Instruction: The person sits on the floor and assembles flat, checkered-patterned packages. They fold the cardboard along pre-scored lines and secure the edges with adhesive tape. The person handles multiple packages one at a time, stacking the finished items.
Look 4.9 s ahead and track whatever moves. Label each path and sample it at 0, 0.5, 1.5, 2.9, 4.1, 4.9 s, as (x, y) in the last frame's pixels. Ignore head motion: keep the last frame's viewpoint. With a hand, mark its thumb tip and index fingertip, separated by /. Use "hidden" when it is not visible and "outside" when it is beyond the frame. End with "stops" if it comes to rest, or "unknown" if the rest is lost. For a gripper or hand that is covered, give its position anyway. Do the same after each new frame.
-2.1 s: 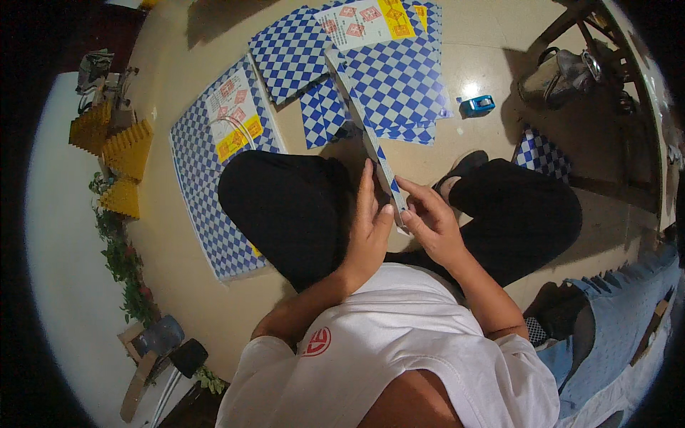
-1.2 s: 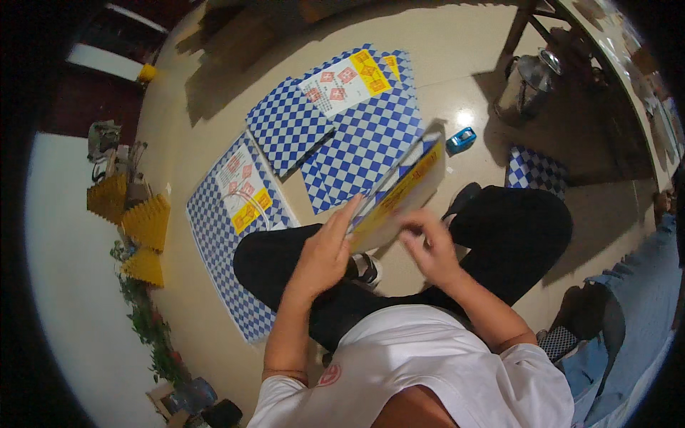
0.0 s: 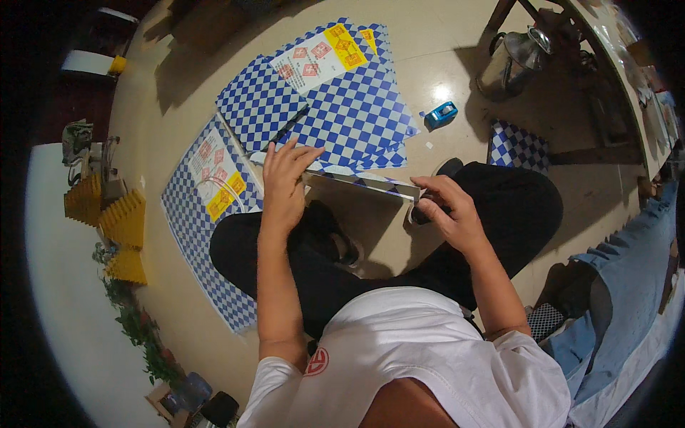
blue checkered paper-wrapped package: (345, 180) (324, 182) (333, 183) (337, 183) (316, 178) (316, 174)
left hand: (293, 175)/(322, 148) (381, 202)/(386, 183) (412, 198)/(416, 191) (413, 208)/(412, 196) (358, 184)/(359, 168) (349, 177)/(347, 164)
right hand: (422, 202)/(415, 181) (421, 217)/(422, 195) (423, 198)/(431, 194) (428, 206)/(431, 191) (401, 182)/(396, 169) (391, 171)/(389, 165)

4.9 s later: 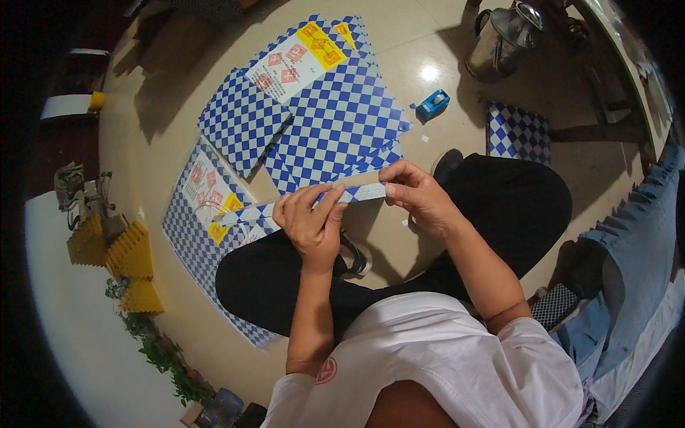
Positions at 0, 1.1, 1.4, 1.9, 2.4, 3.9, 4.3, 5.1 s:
blue checkered paper-wrapped package: (308, 203) (306, 196) (318, 181) (322, 176) (322, 177) (297, 202) stops
right hand: (387, 189)/(384, 180) (414, 125)/(418, 123) (425, 112)/(429, 114) (431, 112)/(427, 113) (422, 114)/(418, 116) (375, 167)/(384, 166) (375, 171)/(394, 164) (374, 168)/(377, 166)

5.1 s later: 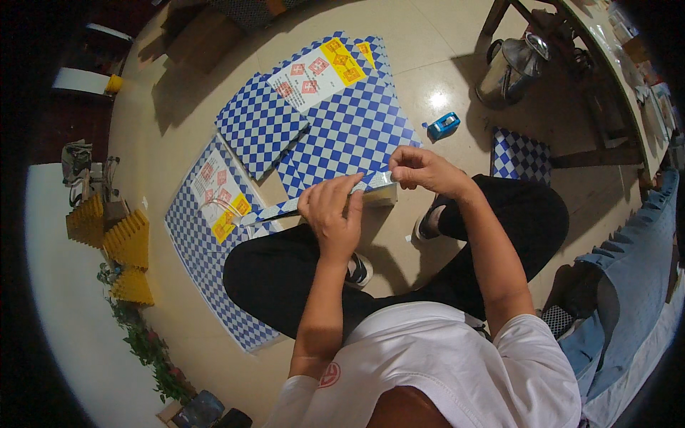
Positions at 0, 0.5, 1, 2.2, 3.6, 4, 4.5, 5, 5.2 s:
blue checkered paper-wrapped package: (316, 203) (312, 203) (302, 215) (297, 207) (383, 245) (388, 241) (392, 240) (389, 238) (384, 239)
left hand: (361, 190)/(360, 177) (359, 189)/(359, 176) (367, 193)/(362, 175) (331, 186)/(321, 166) (346, 168)/(345, 162) (343, 168)/(342, 158) (343, 164)/(357, 163) (339, 166)/(343, 156) (339, 166)/(344, 157)
right hand: (391, 174)/(393, 174) (397, 168)/(395, 167) (375, 194)/(375, 173) (411, 209)/(401, 189) (366, 196)/(359, 163) (366, 159)/(366, 153) (373, 152)/(374, 149) (369, 151)/(367, 144) (345, 165)/(343, 154)

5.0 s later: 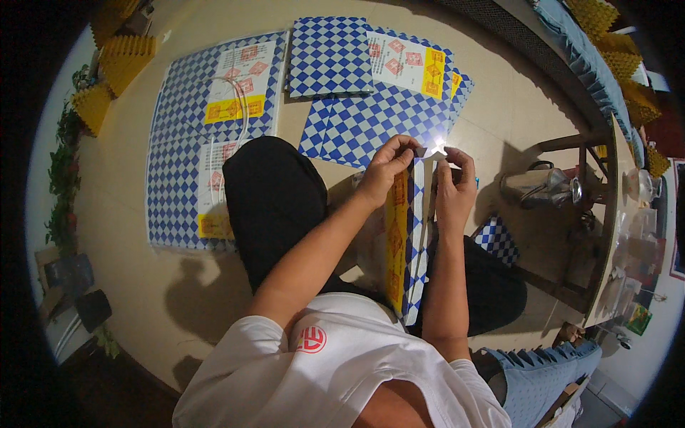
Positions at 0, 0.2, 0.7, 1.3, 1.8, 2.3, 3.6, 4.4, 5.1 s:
blue checkered paper-wrapped package: (401, 235) (401, 233) (402, 234) (403, 234) (401, 235) (406, 234) (401, 220) (401, 213) (417, 230)
left hand: (410, 150)/(419, 146) (409, 150)/(416, 147) (417, 150)/(425, 150) (417, 153)/(428, 149) (423, 152)/(430, 154) (420, 155)/(424, 162) (390, 127)/(404, 130) (402, 135)/(414, 130) (436, 160)/(450, 155)
right hand: (443, 161)/(442, 155) (428, 157)/(431, 147) (429, 152)/(432, 146) (427, 158)/(427, 149) (433, 160)/(427, 148) (443, 173)/(436, 159) (414, 238)/(416, 204) (414, 152)/(422, 121) (455, 167)/(456, 157)

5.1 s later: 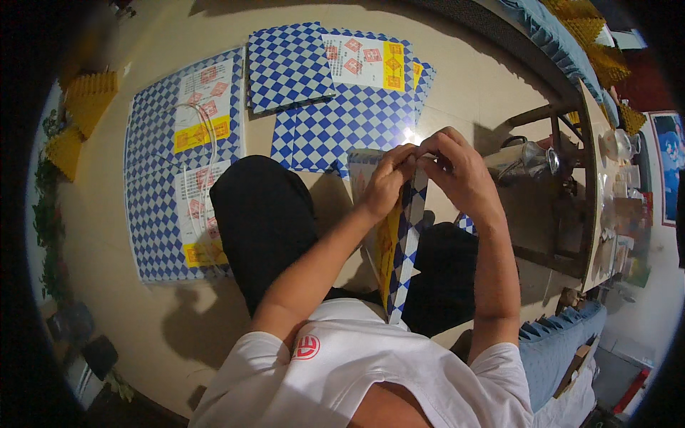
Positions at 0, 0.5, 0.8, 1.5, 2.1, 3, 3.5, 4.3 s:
blue checkered paper-wrapped package: (396, 230) (397, 233) (396, 232) (404, 234) (402, 234) (405, 237) (389, 208) (384, 209)
left hand: (405, 158)/(419, 150) (413, 163)/(423, 152) (416, 163)/(425, 153) (427, 162)/(431, 162) (423, 159)/(427, 154) (413, 153)/(424, 158) (375, 130)/(391, 141) (371, 142)/(384, 133)
right hand: (425, 163)/(424, 152) (425, 164)/(426, 154) (431, 156)/(432, 150) (436, 159)/(438, 153) (434, 164)/(435, 154) (435, 208)/(436, 192) (380, 250)/(406, 204) (385, 233)/(395, 193)

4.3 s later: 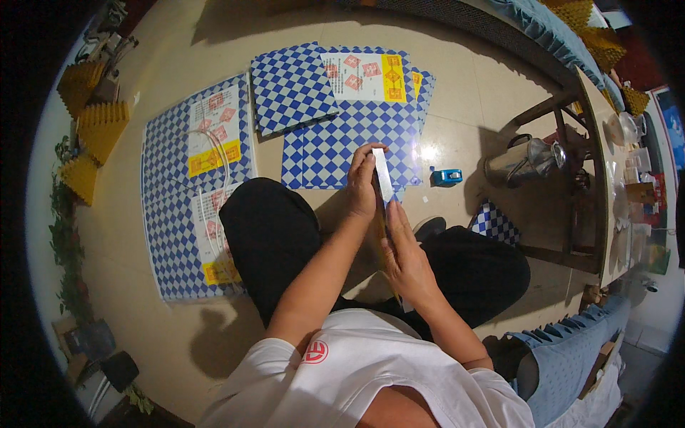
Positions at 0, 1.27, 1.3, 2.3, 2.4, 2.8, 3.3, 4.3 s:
blue checkered paper-wrapped package: (385, 219) (375, 233) (375, 233) (376, 235) (376, 234) (381, 232) (387, 223) (395, 217)
left hand: (368, 155)/(381, 145) (366, 168)/(374, 156) (366, 168)/(374, 157) (366, 171)/(370, 155) (363, 171)/(366, 159) (358, 170)/(359, 159) (358, 171)/(358, 162) (372, 168)/(369, 158)
right hand: (388, 242)/(394, 203) (380, 220)/(383, 191) (379, 217)/(383, 189) (378, 214)/(384, 184) (377, 214)/(383, 184) (412, 178)/(412, 174) (428, 170)/(440, 192) (441, 187)/(441, 191)

